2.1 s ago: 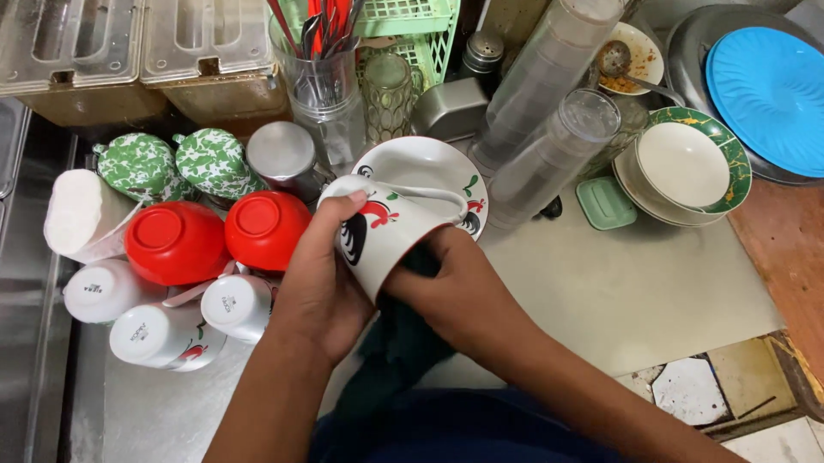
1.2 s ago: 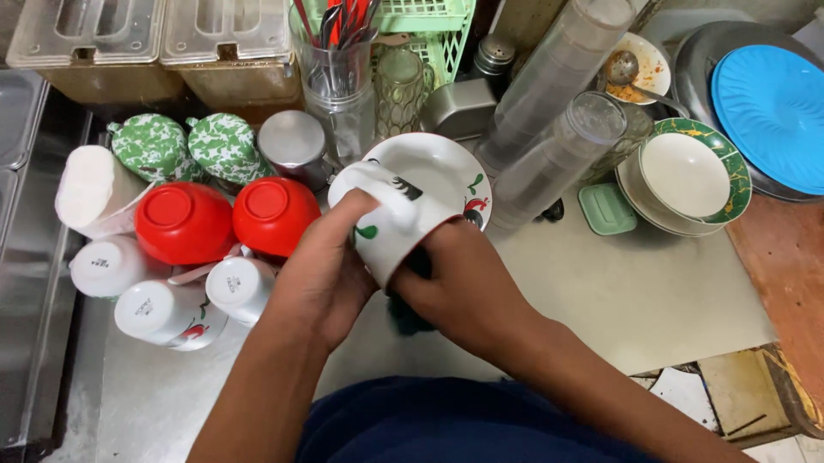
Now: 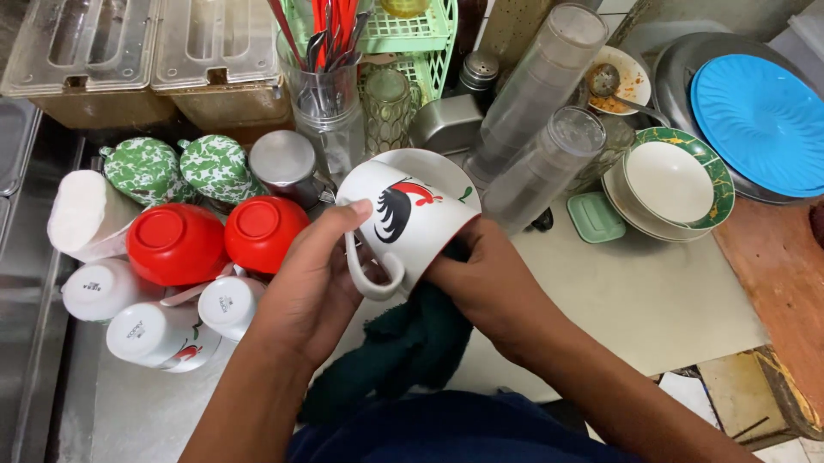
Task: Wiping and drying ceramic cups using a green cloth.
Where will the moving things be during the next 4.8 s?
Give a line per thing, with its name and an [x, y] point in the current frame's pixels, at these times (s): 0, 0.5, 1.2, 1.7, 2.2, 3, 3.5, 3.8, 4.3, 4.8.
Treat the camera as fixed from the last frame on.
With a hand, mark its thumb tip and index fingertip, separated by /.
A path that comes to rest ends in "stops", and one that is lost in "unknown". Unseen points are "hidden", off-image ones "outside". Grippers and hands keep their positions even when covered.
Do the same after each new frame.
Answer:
white ceramic rooster mug: [403, 223] [390, 238] [386, 235] [354, 261] [354, 258] [383, 266] [374, 267] [384, 279] [368, 233] [360, 237]
dark green cloth: [402, 345] [396, 358] [412, 323] [405, 231] [418, 252] [453, 289] [449, 298] [441, 286] [459, 285] [443, 271]
left hand: [355, 206]/[377, 204] [377, 202]/[392, 194] [369, 191]/[397, 196] [334, 208]/[381, 213] [338, 224]/[374, 219] [380, 242]/[397, 244] [386, 238]/[393, 247] [405, 252]/[402, 255] [373, 213]/[380, 198] [334, 201]/[368, 199]
right hand: [405, 253]/[393, 224] [391, 274]/[372, 245] [391, 296]/[385, 270] [401, 227]/[403, 202] [392, 252]/[399, 227] [426, 268]/[435, 258] [433, 261]/[418, 251] [426, 277]/[434, 265] [439, 241]/[439, 238] [420, 229]/[416, 224]

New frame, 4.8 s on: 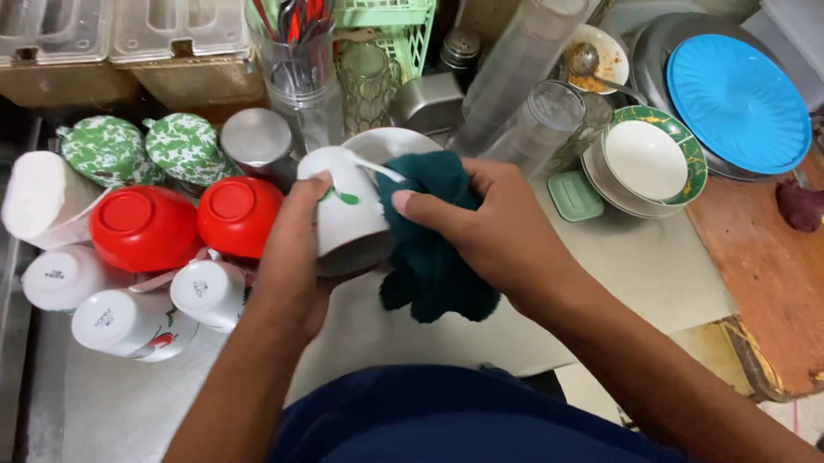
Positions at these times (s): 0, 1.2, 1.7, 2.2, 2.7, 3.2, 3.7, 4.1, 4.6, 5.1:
white ceramic rooster mug: [345, 212] [363, 233] [361, 233] [353, 231] [371, 235] [378, 213] [360, 214] [354, 206] [393, 230] [432, 221]
dark green cloth: [433, 244] [419, 228] [409, 222] [405, 213] [436, 236] [441, 228] [435, 223] [434, 235] [453, 279] [475, 297]
left hand: [317, 173]/[352, 173] [298, 178]/[385, 186] [352, 202]/[396, 210] [343, 205]/[380, 202] [342, 214]/[383, 208] [347, 202]/[385, 195] [323, 194]/[370, 186] [312, 194]/[363, 184] [345, 201]/[389, 189] [434, 206]/[438, 199]
right hand: [408, 200]/[404, 197] [399, 196]/[403, 165] [374, 253]/[387, 187] [392, 219]/[389, 185] [410, 221]/[397, 203] [420, 196]/[414, 167] [433, 228]/[423, 193] [425, 241]/[418, 197] [434, 234]/[423, 186] [467, 182]/[439, 200]

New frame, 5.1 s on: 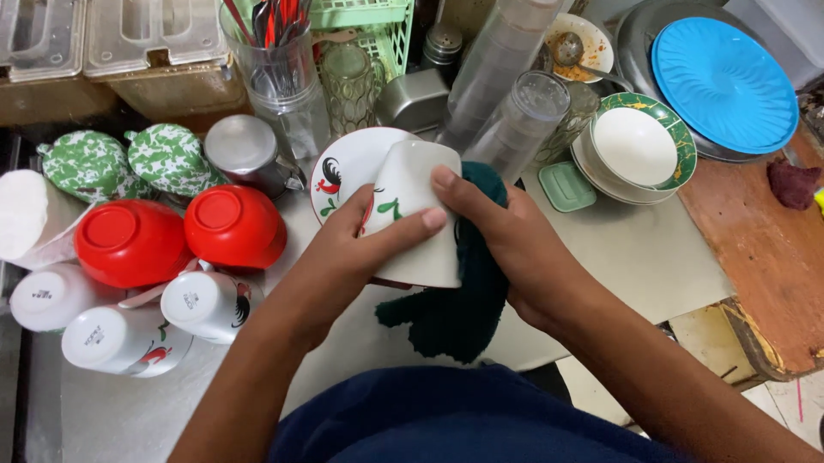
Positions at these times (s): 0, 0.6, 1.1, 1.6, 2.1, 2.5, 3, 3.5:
white ceramic rooster mug: [415, 215] [379, 240] [360, 233] [368, 250] [381, 256] [368, 259] [366, 251] [385, 261]
dark green cloth: [461, 289] [435, 219] [425, 218] [433, 236] [436, 238] [473, 246] [455, 266] [442, 205]
left hand: [414, 200]/[421, 193] [349, 189]/[404, 206] [339, 182]/[384, 191] [356, 202]/[384, 205] [367, 213]/[387, 213] [342, 201]/[387, 196] [352, 204]/[388, 198] [416, 252]/[408, 217]
right hand: [445, 174]/[422, 194] [404, 233]/[411, 180] [399, 235]/[399, 186] [399, 242]/[392, 203] [411, 240]/[411, 206] [469, 177]/[452, 174] [441, 220]/[417, 210] [413, 209]/[426, 223]

